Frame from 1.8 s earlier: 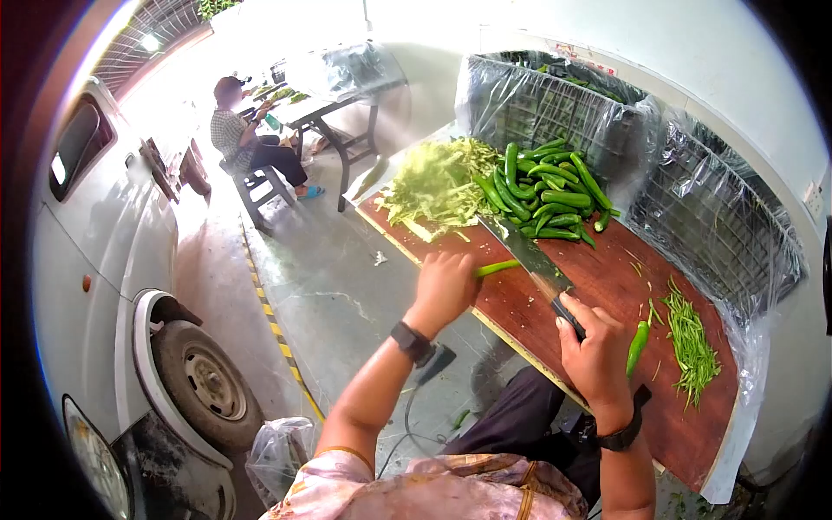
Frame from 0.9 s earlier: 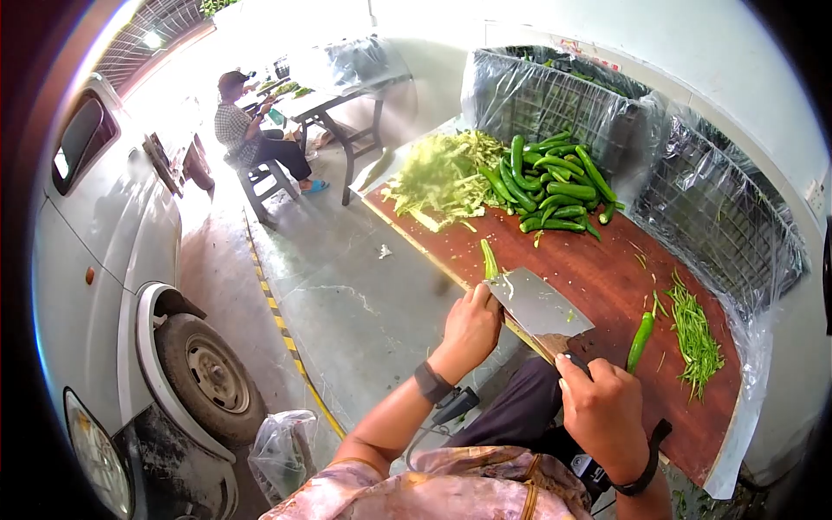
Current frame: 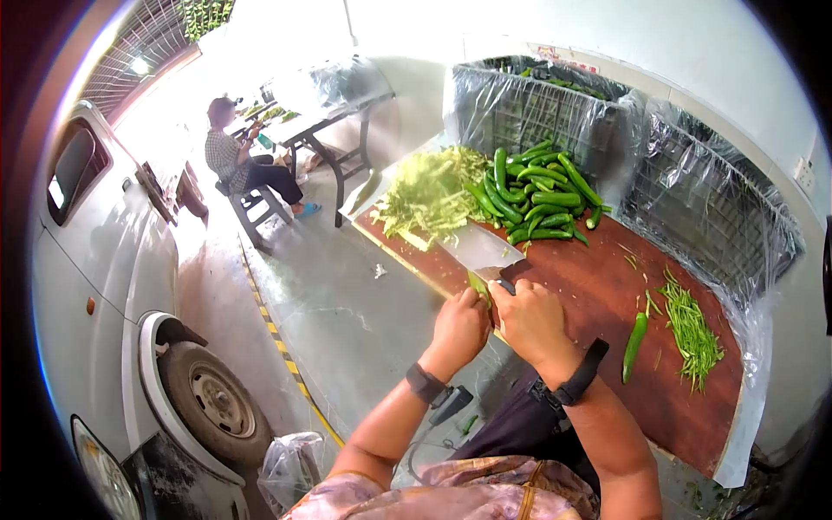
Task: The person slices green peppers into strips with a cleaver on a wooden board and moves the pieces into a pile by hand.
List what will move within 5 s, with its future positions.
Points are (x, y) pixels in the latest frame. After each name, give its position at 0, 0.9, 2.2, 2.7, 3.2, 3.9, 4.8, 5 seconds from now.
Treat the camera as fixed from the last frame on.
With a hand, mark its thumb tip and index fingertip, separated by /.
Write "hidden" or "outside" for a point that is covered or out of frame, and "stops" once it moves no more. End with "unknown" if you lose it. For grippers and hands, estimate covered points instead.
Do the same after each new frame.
cleaver with black handle: (486, 252) (566, 250) (629, 350) (612, 354) (599, 354) (596, 357) (592, 362) (589, 344)
green pepper half: (478, 286) (485, 272) (642, 333) stops
long green pepper: hidden hidden (508, 279) (536, 306) (557, 311) stops
left hand: (488, 314)/(486, 304) (489, 299)/(490, 291) (519, 253)/(505, 236) (527, 308)/(543, 292) (543, 328)/(560, 302) (543, 333)/(559, 304) stops
right hand: (504, 303)/(495, 281) (584, 344)/(579, 316) (643, 411)/(638, 396) (622, 409)/(615, 393) (608, 410)/(609, 384) (603, 420)/(608, 391) (597, 428)/(605, 397) (596, 409)/(600, 381)

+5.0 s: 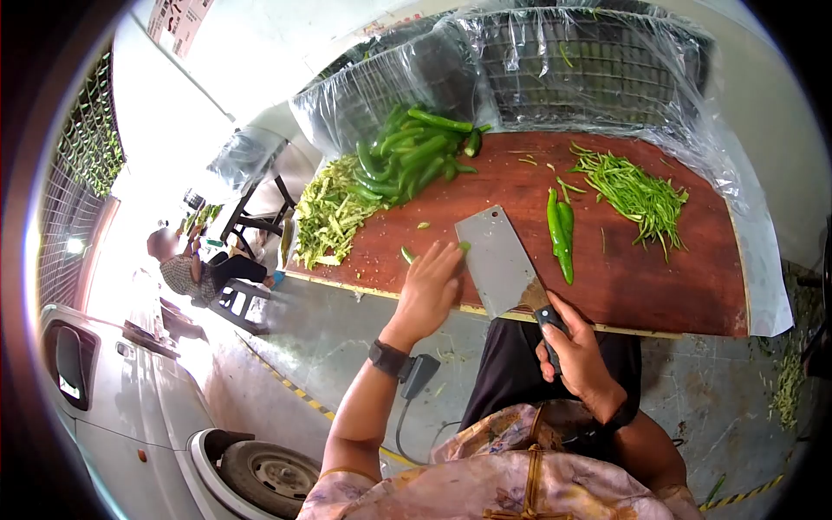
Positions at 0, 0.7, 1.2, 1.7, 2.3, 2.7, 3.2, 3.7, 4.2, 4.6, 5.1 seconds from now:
cleaver with black handle: (503, 266) (493, 278) (474, 274) (481, 281) (457, 278) (456, 282) (435, 264) (433, 264) (462, 244) (430, 278) (415, 281)
long green pepper: (458, 250) (447, 263) (442, 261) (443, 262) (433, 264) (431, 264) (426, 262) (417, 262) (358, 254) (334, 273) (318, 287)
left hand: (451, 282)/(458, 246) (432, 288)/(434, 252) (434, 283)/(432, 248) (425, 287)/(422, 260) (419, 289)/(406, 256) (422, 295)/(412, 263) (422, 292)/(414, 264) (422, 275)/(418, 268) (373, 263)/(373, 259) (388, 292)/(384, 278) (397, 295)/(393, 284)
right hand: (544, 327)/(543, 296) (533, 338)/(533, 302) (512, 333)/(515, 300) (522, 343)/(525, 307) (495, 336)/(498, 301) (497, 345)/(502, 308) (466, 324)/(473, 288) (470, 323)/(474, 287) (504, 308)/(506, 266) (503, 327)/(472, 303) (467, 325)/(445, 306)

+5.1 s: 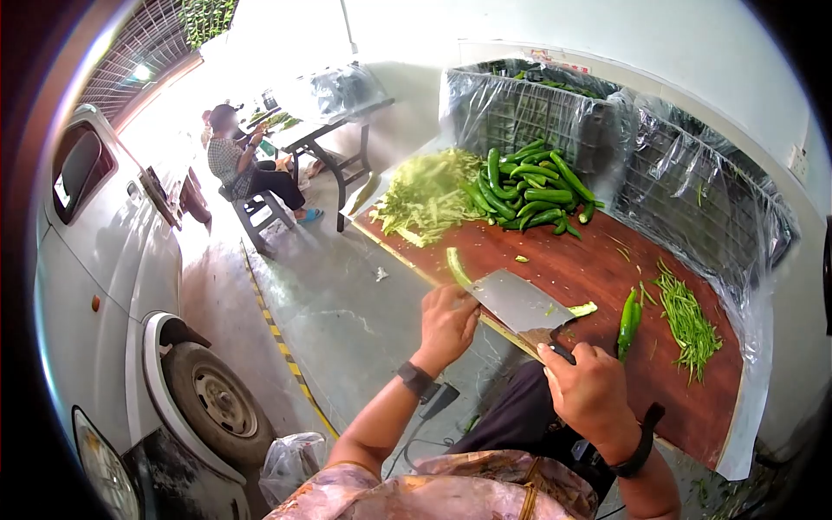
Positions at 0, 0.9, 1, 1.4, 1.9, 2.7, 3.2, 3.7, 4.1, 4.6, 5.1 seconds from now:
cleaver with black handle: (525, 311) (511, 289) (511, 289) (499, 291) (483, 284) (514, 220) (573, 268) (524, 290) (534, 314) (516, 308) (512, 293)
long green pepper: (459, 272) (446, 263) (446, 260) (439, 255) (429, 246) (464, 253) (514, 252) stops
green pepper half: (577, 311) (577, 311) (577, 311) (577, 311) (577, 311) (577, 311) (562, 306) (451, 279) (473, 265) (450, 267) (447, 267)
left hand: (475, 308)/(478, 297) (479, 309)/(479, 296) (479, 309)/(480, 294) (480, 312)/(478, 298) (478, 312)/(480, 297) (489, 305)/(495, 286) (541, 317)/(550, 306) (437, 306)/(439, 299) (473, 293)/(471, 285) (472, 304)/(475, 297) (473, 304)/(476, 296)
right hand: (549, 369)/(542, 346) (540, 342)/(532, 321) (544, 341)/(537, 320) (536, 347)/(526, 326) (512, 350)/(498, 324) (562, 274)/(564, 254) (613, 331)/(617, 311) (563, 333)/(565, 316) (567, 367)/(567, 347) (540, 372)/(534, 353) (541, 353)/(533, 334)

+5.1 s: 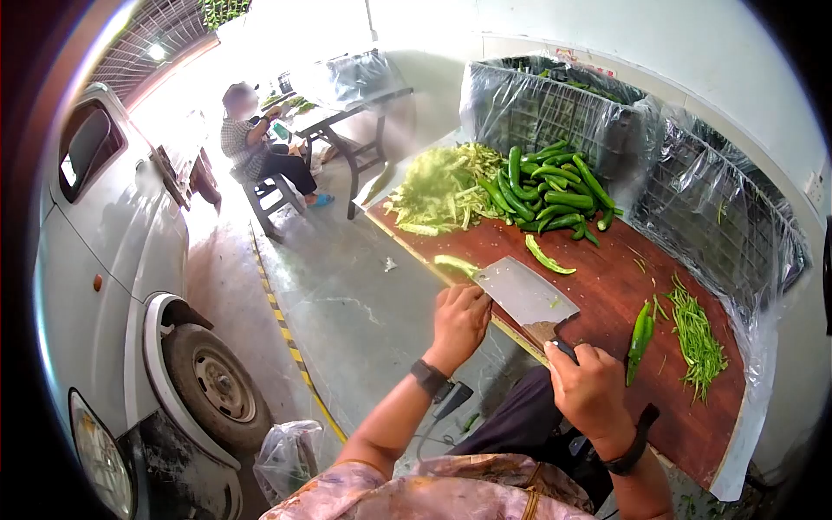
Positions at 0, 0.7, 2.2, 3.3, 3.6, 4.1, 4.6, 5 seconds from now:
cleaver with black handle: (529, 300) (544, 294) (475, 199) (506, 221) (549, 244) (532, 291) (533, 303) (518, 292)
green pepper half: (462, 266) (481, 256) (480, 260) (489, 264) (496, 276) (486, 268) (485, 269) (479, 264)
left hand: (487, 306)/(490, 298) (496, 295)/(493, 291) (488, 296)/(494, 286) (481, 295)/(491, 280) (488, 262)/(499, 249) (502, 299)/(486, 294) (500, 310)/(496, 304) (499, 310)/(494, 303)
right hand: (554, 364)/(548, 344) (567, 356)/(564, 336) (512, 253)/(504, 237) (537, 275)/(533, 255) (580, 305)/(579, 285) (559, 348)/(557, 329) (558, 360)/(554, 339) (537, 355)/(534, 335)

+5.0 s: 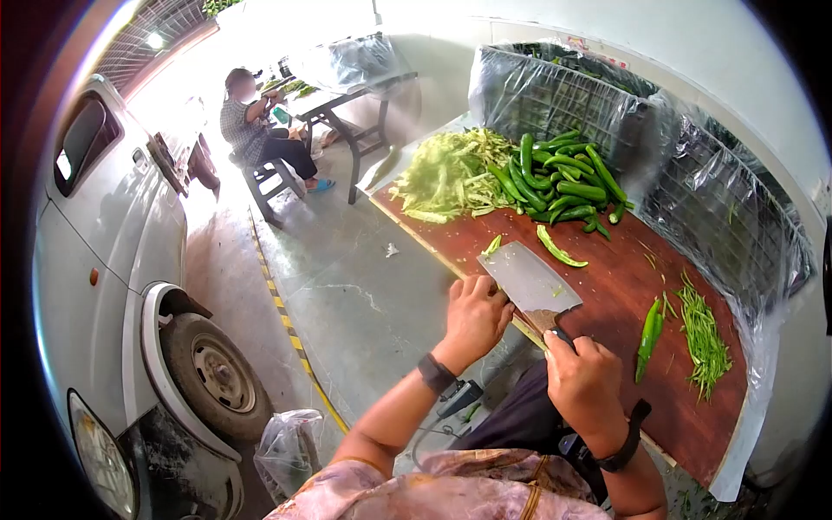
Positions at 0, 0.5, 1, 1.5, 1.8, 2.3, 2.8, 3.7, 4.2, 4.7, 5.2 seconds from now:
cleaver with black handle: (533, 286) (538, 217) (680, 260) (714, 300) (720, 301) (678, 308) (627, 329) (590, 343) (584, 340) (580, 326) (571, 320)
long green pepper: (556, 251) (556, 251) (556, 251) (566, 259) (615, 258) (668, 321) stops
green pepper half: (491, 255) (499, 265) (537, 269) (643, 325) stops
slim green pepper: hidden hidden hidden hidden hidden (565, 200) (532, 264) (550, 283) stops
left hand: (511, 304)/(505, 296) (514, 301)/(509, 286) (542, 290)/(542, 284) (571, 259)/(578, 250) (606, 279)/(608, 262) (580, 213)/(573, 203) (505, 262)/(514, 249) (541, 298)/(553, 274) (542, 299)/(554, 274) (540, 298)/(553, 276) (535, 298)/(547, 274)
right hand: (551, 353)/(549, 331) (564, 260)/(564, 241) (691, 341)/(699, 323) (708, 383)/(719, 369) (715, 384)/(726, 370) (687, 392)/(692, 372) (641, 393)/(634, 376) (592, 398)/(573, 399) (583, 399)/(566, 399) (575, 383)/(561, 387) (561, 381)/(553, 382)

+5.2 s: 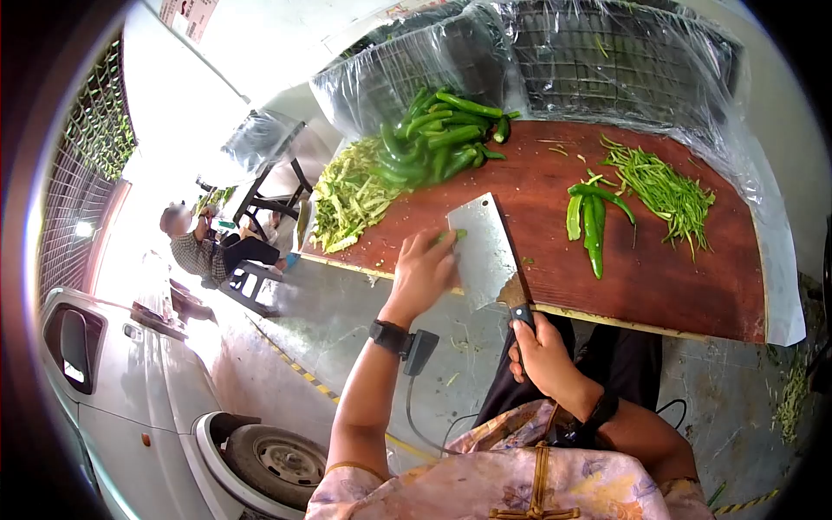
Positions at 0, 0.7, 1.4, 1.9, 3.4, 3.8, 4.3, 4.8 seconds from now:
cleaver with black handle: (489, 257) (470, 259) (477, 270) (487, 280) (453, 216) (452, 238) (452, 250) (429, 237)
slim green pepper: (451, 237) (444, 239) (445, 245) (446, 249) (399, 232) (398, 246) (396, 228) (387, 234)
left hand: (449, 257)/(450, 230) (437, 258)/(426, 226) (433, 266)/(423, 234) (427, 258)/(428, 243) (398, 243)/(397, 239) (411, 275)/(410, 267) (415, 258)/(413, 253) (417, 256)/(415, 253)
right hand: (513, 319)/(509, 323) (493, 316)/(491, 322) (511, 327)/(501, 335) (529, 337)/(519, 343) (489, 284)/(487, 269) (527, 292)/(519, 261) (510, 299)/(489, 274) (493, 292)/(462, 265)

